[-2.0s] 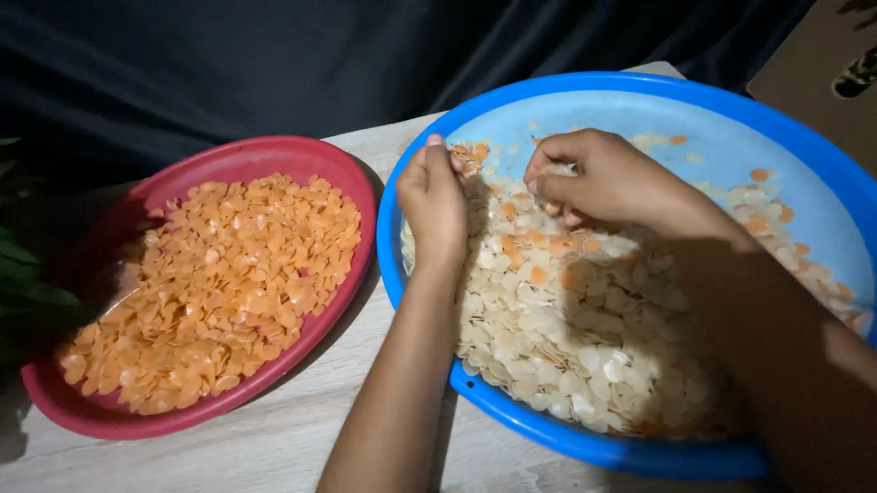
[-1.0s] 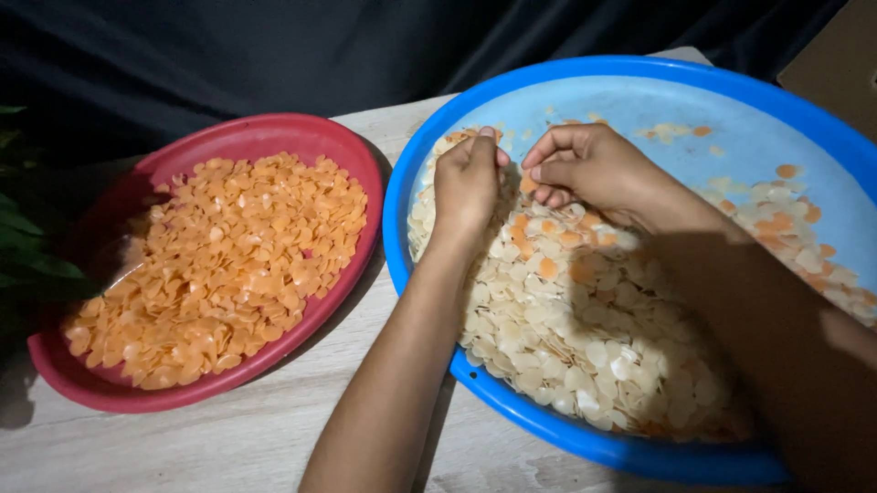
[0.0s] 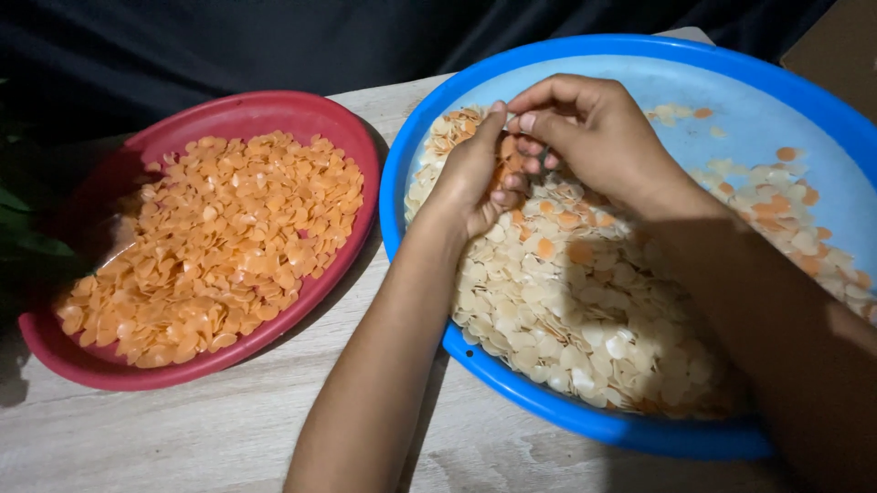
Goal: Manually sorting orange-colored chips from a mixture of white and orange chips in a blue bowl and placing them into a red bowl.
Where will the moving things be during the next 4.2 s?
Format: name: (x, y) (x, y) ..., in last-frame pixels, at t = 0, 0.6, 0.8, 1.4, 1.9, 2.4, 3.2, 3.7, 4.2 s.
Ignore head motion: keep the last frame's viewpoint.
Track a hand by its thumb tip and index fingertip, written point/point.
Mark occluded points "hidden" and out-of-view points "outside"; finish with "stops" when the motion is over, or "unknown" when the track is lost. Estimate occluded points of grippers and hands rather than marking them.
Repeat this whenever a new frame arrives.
left hand: (502, 99)/(531, 147) (490, 113)/(511, 127) (494, 112)/(518, 132) (498, 115)/(522, 138) (500, 115)/(515, 145) (505, 121)/(523, 151) (481, 109)/(498, 135) stops
right hand: (521, 119)/(504, 113) (539, 202)/(531, 204) (550, 190)/(540, 204) (545, 188)/(541, 195) (552, 145)/(535, 143) (547, 162)/(539, 148) (542, 188)/(544, 181) (557, 167)/(532, 175) (532, 173)/(529, 179)

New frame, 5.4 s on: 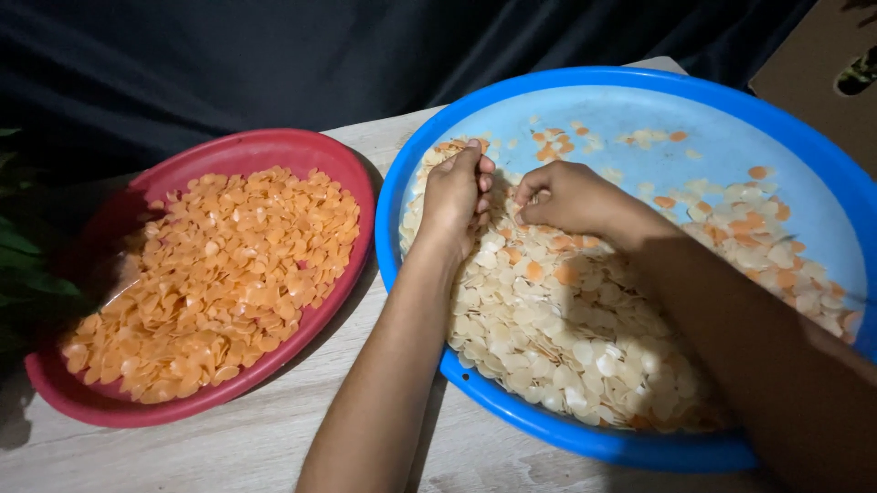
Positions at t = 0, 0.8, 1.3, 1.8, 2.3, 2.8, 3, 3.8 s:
orange chip: (534, 270) (534, 270) (534, 270) (519, 255) (524, 225) (507, 187) hidden hidden
left hand: (475, 143)/(494, 167) (483, 143)/(502, 169) (486, 143)/(513, 185) (459, 139)/(475, 162) (466, 140)/(483, 165) (499, 153)/(517, 194) (490, 149)/(503, 178) (477, 141)/(489, 167)
right hand: (528, 211)/(521, 210) (546, 195)/(533, 199) (493, 163)/(470, 157) (534, 256)/(532, 258) (530, 223)/(532, 244) (527, 191)/(524, 209) (530, 190)/(536, 200) (543, 198)/(539, 220)

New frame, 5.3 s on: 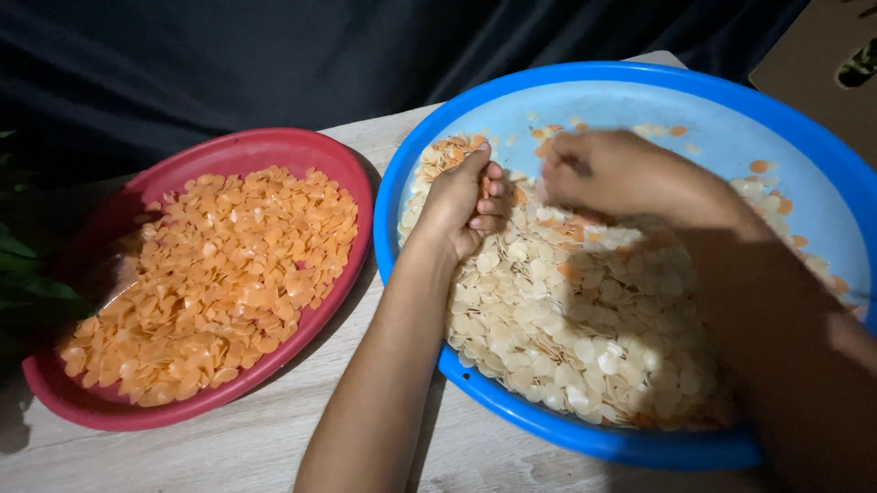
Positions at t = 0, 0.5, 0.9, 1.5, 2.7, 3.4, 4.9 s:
handful of orange chips: (484, 188) hidden hidden hidden (494, 212) hidden hidden
handful of mostly white chips: hidden (526, 195) (581, 152) hidden hidden hidden hidden
left hand: (485, 144)/(499, 172) (461, 137)/(476, 159) (457, 136)/(467, 160) (455, 137)/(472, 159) (483, 141)/(525, 186) (428, 137)/(455, 159) (460, 139)/(471, 162)
right hand: (549, 192)/(553, 194) (534, 207)/(502, 173) (574, 151)/(563, 124) (565, 182)/(542, 180) (514, 156)/(496, 146) (502, 233)/(494, 233) (561, 186)/(536, 186)

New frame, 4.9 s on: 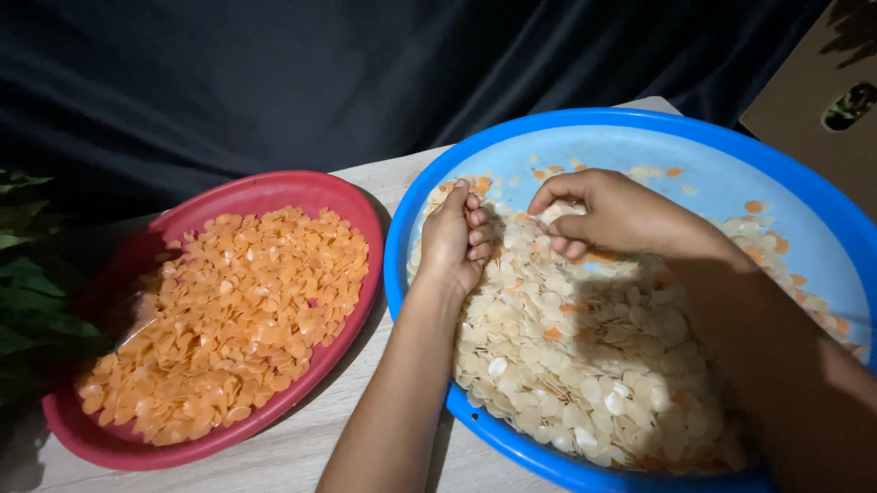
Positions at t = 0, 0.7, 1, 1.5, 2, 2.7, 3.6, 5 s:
orange chip: hidden hidden hidden hidden hidden hidden (589, 254) (505, 214)
left hand: (465, 181)/(476, 202) (449, 181)/(463, 199) (450, 181)/(465, 199) (452, 182)/(468, 202) (456, 182)/(472, 200) (468, 183)/(484, 203) (490, 185)/(501, 212) (495, 185)/(523, 220)
right hand: (561, 225)/(537, 224) (516, 264)/(510, 267) (543, 240)/(540, 251) (530, 238)/(523, 249) (529, 237)/(523, 244) (518, 243)/(513, 261) (607, 255)/(613, 249) (522, 213)/(514, 209)

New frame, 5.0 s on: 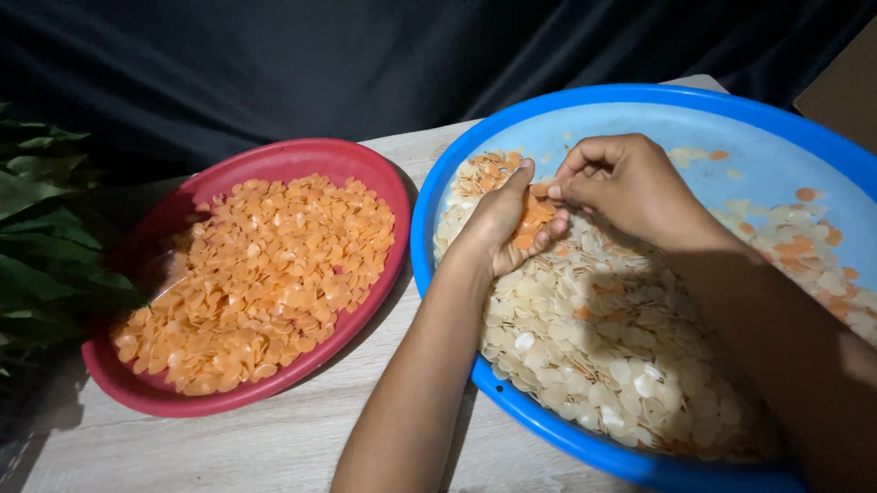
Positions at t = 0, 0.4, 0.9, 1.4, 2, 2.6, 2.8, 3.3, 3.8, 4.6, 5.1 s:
handful of orange chips: (532, 218) (536, 215) (528, 208) (491, 186) hidden hidden hidden hidden hidden hidden hidden
handful of mixed chips: hidden hidden hidden hidden hidden hidden hidden (615, 217) (608, 199) hidden hidden
left hand: (530, 160)/(557, 198) (540, 162)/(560, 195) (516, 164)/(554, 181) (470, 148)/(511, 152) (127, 196)/(202, 194) (423, 150)/(440, 167) (510, 164)/(512, 144) (625, 241)/(619, 209) (612, 216)/(606, 198) (506, 174)/(523, 177) (512, 170)/(534, 178)
right hand: (560, 189)/(551, 184) (559, 173)/(568, 178) (569, 168)/(570, 174) (584, 198)/(586, 197) (574, 204)/(574, 212) (567, 241)/(550, 253) (653, 156)/(639, 173) (649, 179)/(652, 174) (638, 176)/(636, 176) (588, 212)/(568, 201) (583, 195)/(572, 192)

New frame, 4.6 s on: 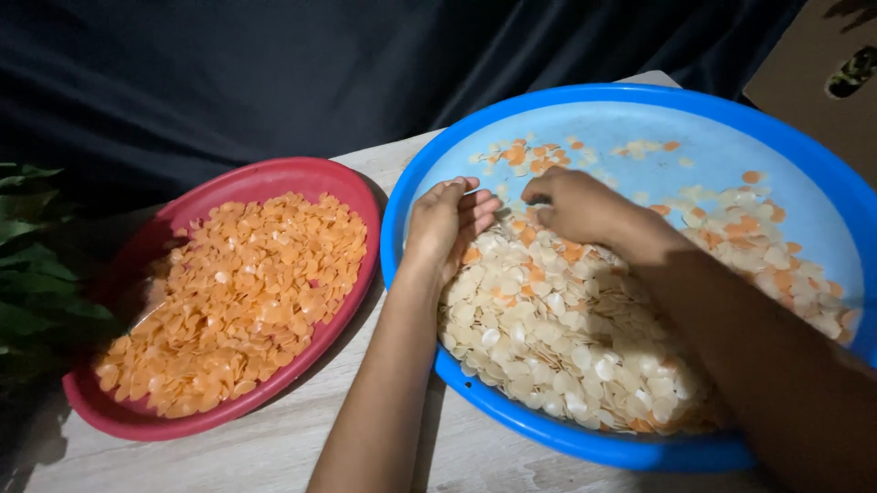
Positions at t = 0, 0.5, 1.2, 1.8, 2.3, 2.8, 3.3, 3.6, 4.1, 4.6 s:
small bunch of orange chips: hidden hidden (448, 195) (448, 192) (454, 201) (460, 211) (467, 222) (469, 219) (472, 215) hidden
left hand: (460, 181)/(479, 183) (465, 177)/(489, 182) (438, 175)/(465, 177) (441, 172)/(462, 177) (417, 169)/(437, 172) (417, 169)/(436, 172) (458, 156)/(495, 192) (450, 167)/(473, 192) (475, 164)/(501, 198) (483, 175)/(488, 199)
right hand: (543, 211)/(525, 202) (537, 196)/(527, 193) (521, 209)/(503, 185) (550, 206)/(521, 204) (482, 251)/(479, 258) (473, 262)/(478, 266) (481, 200)/(457, 188) (509, 300)/(494, 287) (512, 225)/(508, 225) (557, 248)/(577, 232)

